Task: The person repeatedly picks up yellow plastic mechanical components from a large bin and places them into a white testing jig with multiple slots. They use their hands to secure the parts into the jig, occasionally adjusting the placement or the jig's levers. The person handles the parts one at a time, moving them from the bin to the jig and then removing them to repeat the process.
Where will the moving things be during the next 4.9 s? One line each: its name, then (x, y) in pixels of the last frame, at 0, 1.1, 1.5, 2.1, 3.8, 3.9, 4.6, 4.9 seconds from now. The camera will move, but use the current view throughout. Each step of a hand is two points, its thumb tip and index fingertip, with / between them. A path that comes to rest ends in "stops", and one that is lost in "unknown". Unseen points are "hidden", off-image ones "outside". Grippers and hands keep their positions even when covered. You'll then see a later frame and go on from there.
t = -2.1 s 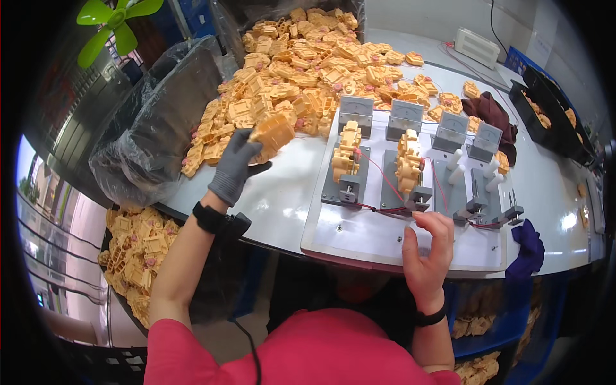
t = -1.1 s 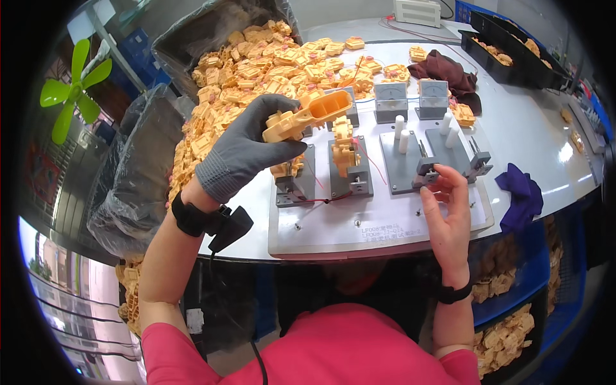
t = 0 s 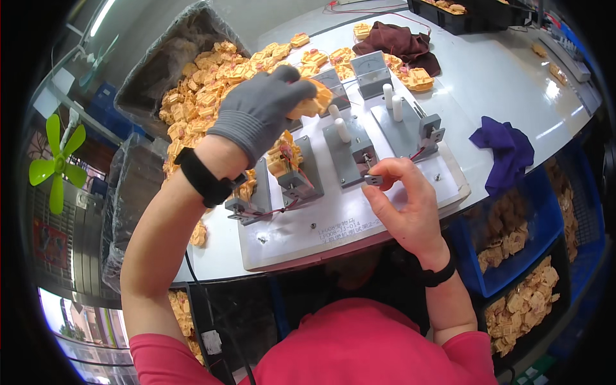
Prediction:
yellow plastic gearbox: (310, 99) (325, 117) (331, 124) (335, 130) (322, 138) stops
gray sliding jig clamp: (373, 179) (376, 181) (370, 180) hidden (369, 151) stops
left hand: (291, 110)/(307, 96) (325, 126)/(343, 122) (313, 127)/(345, 107) (316, 127)/(349, 116) (227, 229)/(231, 216) (224, 230)/(228, 216) (216, 234)/(218, 219) (213, 236)/(211, 222)

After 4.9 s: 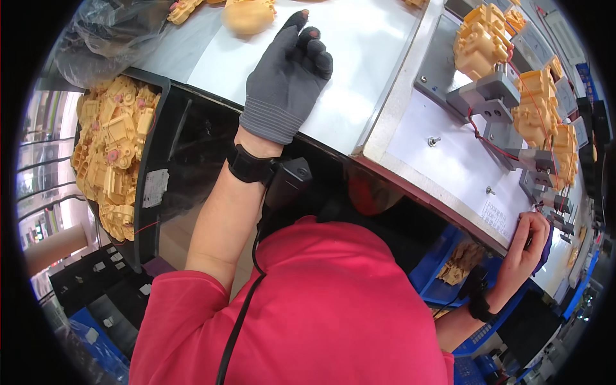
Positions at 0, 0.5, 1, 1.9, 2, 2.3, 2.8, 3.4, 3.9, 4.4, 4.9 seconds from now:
right hand: (525, 220)/(524, 219) (525, 219)/(524, 218) (565, 259)/(561, 253) (568, 265)/(567, 266) (569, 264)/(567, 265) (570, 265)/(567, 267) (571, 266)/(567, 263) (572, 265)/(568, 261) (573, 260)/(569, 258) (572, 268)/(569, 266) (585, 294)/(585, 281)

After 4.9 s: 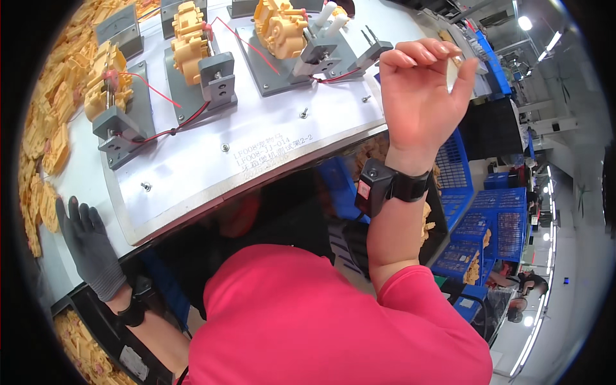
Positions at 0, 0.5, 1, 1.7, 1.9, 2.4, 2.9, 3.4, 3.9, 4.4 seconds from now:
left hand: (65, 222)/(63, 198) (68, 225)/(64, 203) (71, 225)/(67, 204) (85, 213)/(94, 202) (86, 214)/(95, 201) (88, 213)/(97, 201) (113, 218)/(107, 204) (142, 216)/(117, 185) (127, 204)/(125, 191) (151, 204)/(143, 190)
right hand: (478, 65)/(459, 58) (512, 77)/(480, 60) (490, 84)/(433, 69) (313, 122)/(309, 110) (310, 123)/(307, 111) (316, 123)/(314, 113) (225, 166)/(221, 150) (299, 125)/(304, 120) (260, 141)/(264, 123) (239, 157)/(237, 147)

